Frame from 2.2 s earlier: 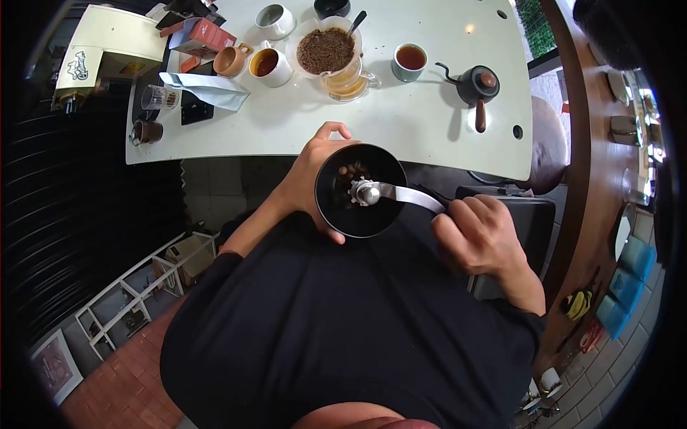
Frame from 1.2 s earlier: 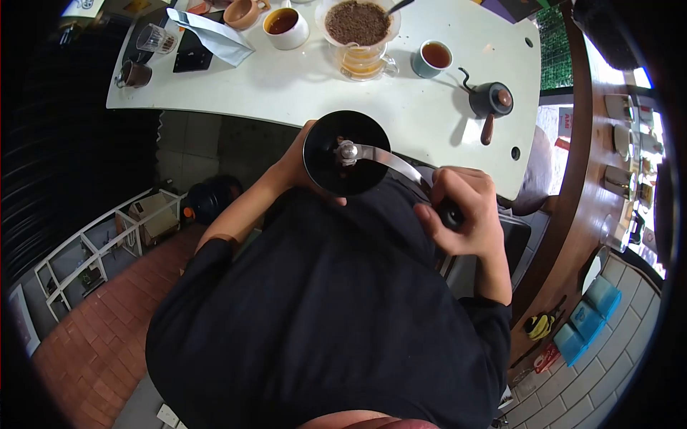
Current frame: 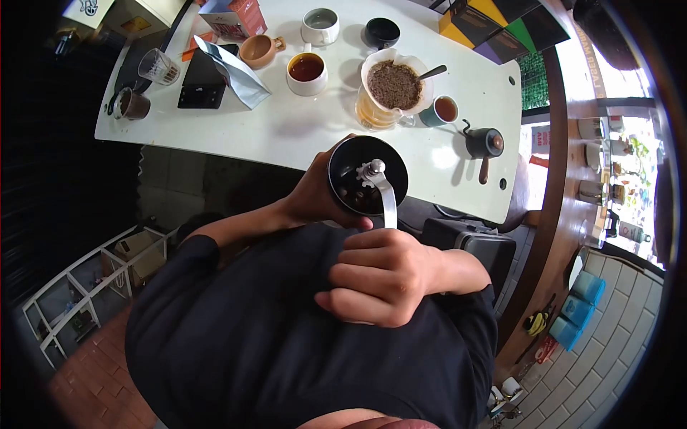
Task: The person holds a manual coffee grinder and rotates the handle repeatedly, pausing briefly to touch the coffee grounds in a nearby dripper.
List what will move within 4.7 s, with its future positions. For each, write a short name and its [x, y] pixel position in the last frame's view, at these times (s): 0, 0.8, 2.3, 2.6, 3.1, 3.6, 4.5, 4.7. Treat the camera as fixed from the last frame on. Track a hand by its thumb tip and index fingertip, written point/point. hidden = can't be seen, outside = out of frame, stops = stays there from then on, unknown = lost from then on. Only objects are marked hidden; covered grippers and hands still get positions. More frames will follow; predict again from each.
black manual coffee grinder: [368, 176] [396, 169] [367, 205] [376, 165] [350, 148] [345, 140] [382, 176] [367, 205]
left hand: [375, 228]/[370, 155] [371, 243]/[382, 193] [335, 249]/[388, 178] [335, 195]/[381, 145] [317, 200]/[349, 134] [321, 176]/[352, 133] [353, 236]/[373, 183] [341, 248]/[372, 179]
right hand: [324, 293]/[352, 293] [270, 185]/[274, 174] [423, 251]/[434, 250] [414, 243]/[434, 244] [424, 197]/[438, 204] [401, 196]/[414, 198] [244, 198]/[245, 178] [275, 121]/[276, 113]

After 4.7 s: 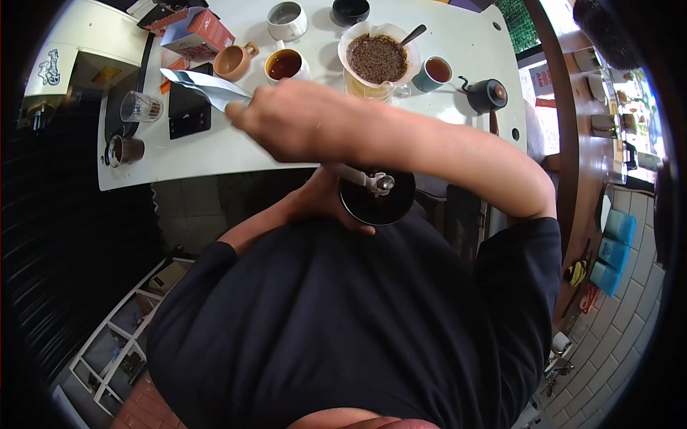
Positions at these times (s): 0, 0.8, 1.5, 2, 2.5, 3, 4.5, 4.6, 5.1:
black manual coffee grinder: [378, 191] [358, 181] [345, 175] [350, 170] [365, 191] [367, 176] [371, 208] [375, 205] [346, 213]
left hand: [363, 240]/[378, 161] [347, 223]/[364, 162] [329, 232]/[342, 145] [339, 219]/[358, 145] [356, 231]/[356, 159] [371, 214]/[370, 172] [359, 239]/[382, 183] [361, 235]/[384, 180] [356, 244]/[355, 180]
right hand: [259, 130]/[258, 121] [419, 136]/[428, 137] [425, 116]/[429, 134] [421, 117]/[429, 135] [425, 169]/[412, 158] [381, 270]/[366, 256] [424, 156]/[407, 153] [431, 149]/[409, 142] [404, 107]/[416, 79]

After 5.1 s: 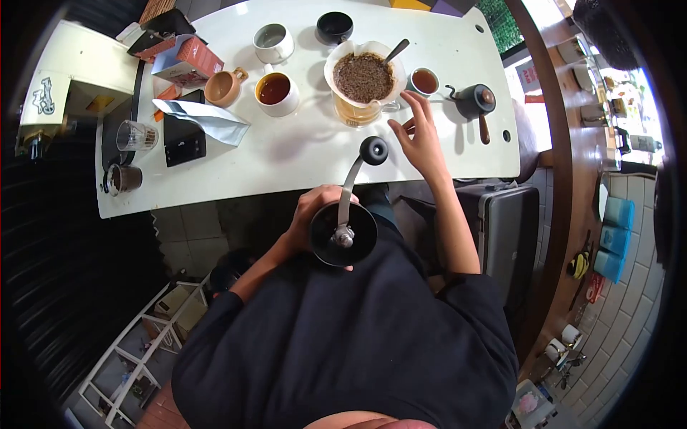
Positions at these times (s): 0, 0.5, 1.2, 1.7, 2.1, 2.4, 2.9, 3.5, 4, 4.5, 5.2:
black manual coffee grinder: [343, 233] [334, 229] [328, 220] [327, 210] [324, 203] [322, 200] [319, 196] [315, 196] [324, 200] [337, 222] [337, 195]
glass carafe with coffee dripper: [359, 106] [355, 102] [368, 108] [373, 110] [367, 99] [366, 94] [363, 85] [364, 75] stops
left hand: [356, 262]/[350, 200] [348, 266]/[331, 197] [345, 261]/[330, 191] [345, 252]/[328, 185] [342, 246]/[324, 180] [341, 242]/[321, 174] [337, 239]/[319, 173] [335, 238]/[315, 172] [339, 243]/[326, 174] [342, 264]/[348, 188] [348, 232]/[336, 172]
right hand: [393, 123]/[403, 94] [379, 123]/[390, 123] [376, 126]/[394, 138] [380, 125]/[394, 138] [371, 114]/[386, 129] [368, 107]/[385, 124] [366, 97]/[381, 113] [365, 84]/[382, 100] [374, 97]/[373, 108] [354, 153]/[326, 171] [393, 234]/[364, 231]

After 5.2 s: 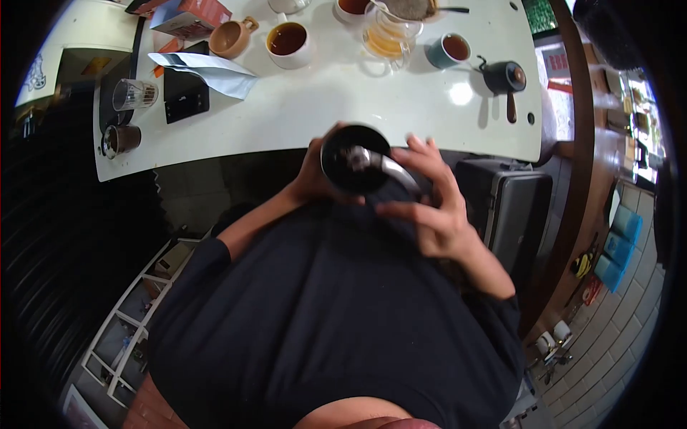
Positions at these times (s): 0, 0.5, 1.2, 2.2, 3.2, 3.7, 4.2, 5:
black manual coffee grinder: [356, 160] [399, 150] [389, 185] [371, 165] [391, 154] [401, 204] [399, 210] [414, 177]
left hand: [364, 201]/[355, 133] [388, 173]/[386, 138] [372, 216]/[398, 162] [363, 204]/[368, 147] [379, 227]/[385, 178] [375, 234]/[391, 174] [385, 244]/[401, 177] [394, 170]/[396, 165]
right hand: [416, 211]/[386, 205] [277, 209]/[272, 198] [459, 152]/[430, 138] [407, 91]/[355, 73] [272, 208]/[255, 204] [327, 158]/[297, 137] [450, 153]/[444, 141] [362, 257]/[363, 250]

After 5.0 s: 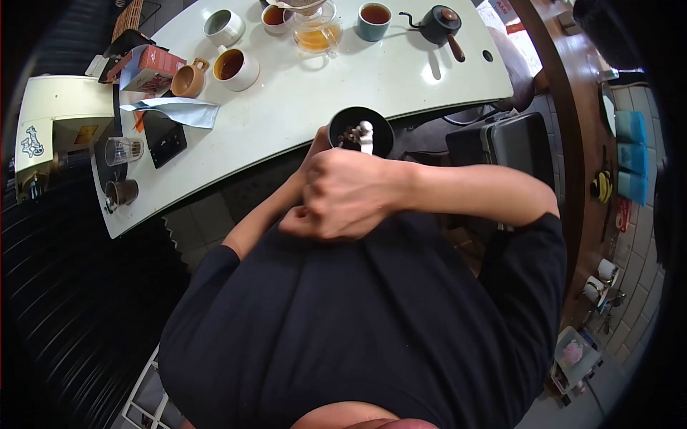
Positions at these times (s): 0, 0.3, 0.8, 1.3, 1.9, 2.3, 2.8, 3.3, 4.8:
black manual coffee grinder: [361, 134] [364, 164] [331, 139] [359, 127] [327, 123] [355, 130] [317, 89] [317, 97] [340, 127]
left hand: [349, 140]/[354, 137] [367, 185]/[352, 140] [337, 183]/[338, 130] [354, 143]/[348, 113] [333, 164]/[336, 115] [350, 165]/[360, 109] [294, 109]/[318, 76] [333, 131]/[316, 83] [353, 160]/[340, 104]
right hand: [321, 220]/[315, 210] [259, 171]/[256, 161] [372, 82]/[360, 77] [302, 196]/[301, 183] [356, 61]/[349, 56] [412, 95]/[409, 86] [371, 32]/[370, 27] [364, 44]/[369, 47] [397, 177]/[404, 172]

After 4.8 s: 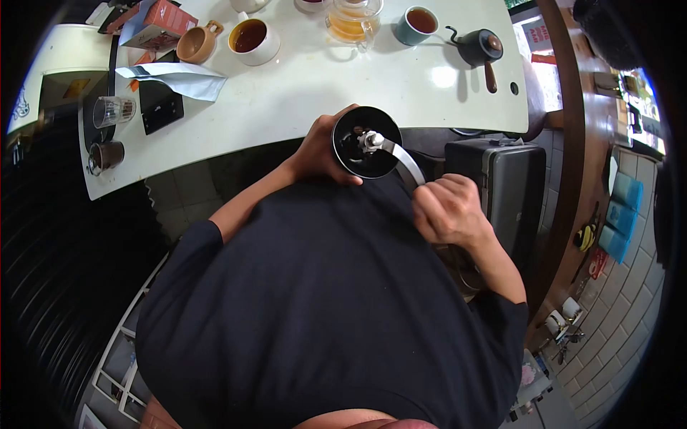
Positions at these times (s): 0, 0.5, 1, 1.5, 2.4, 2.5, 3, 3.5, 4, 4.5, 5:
black manual coffee grinder: [366, 143] [375, 136] [369, 175] [371, 171] [353, 145] [363, 142] [427, 129] [427, 121] [413, 90] [433, 183] [450, 196]
left hand: [372, 180]/[370, 116] [369, 135]/[373, 130] [368, 220]/[377, 148] [365, 212]/[371, 145] [308, 179]/[363, 115] [319, 180]/[366, 110] [385, 183]/[386, 110] [412, 195]/[407, 120] [382, 177]/[378, 85] [446, 225]/[436, 123] [455, 194]/[442, 140]
right hand: [413, 208]/[421, 208] [322, 229]/[340, 218] [353, 77]/[347, 64] [437, 145]/[440, 138] [476, 210]/[484, 186] [502, 190]/[500, 173] [562, 154]/[546, 151] [586, 155]/[560, 149] [587, 177]/[560, 164] [556, 278]/[549, 267] [543, 292]/[543, 276]

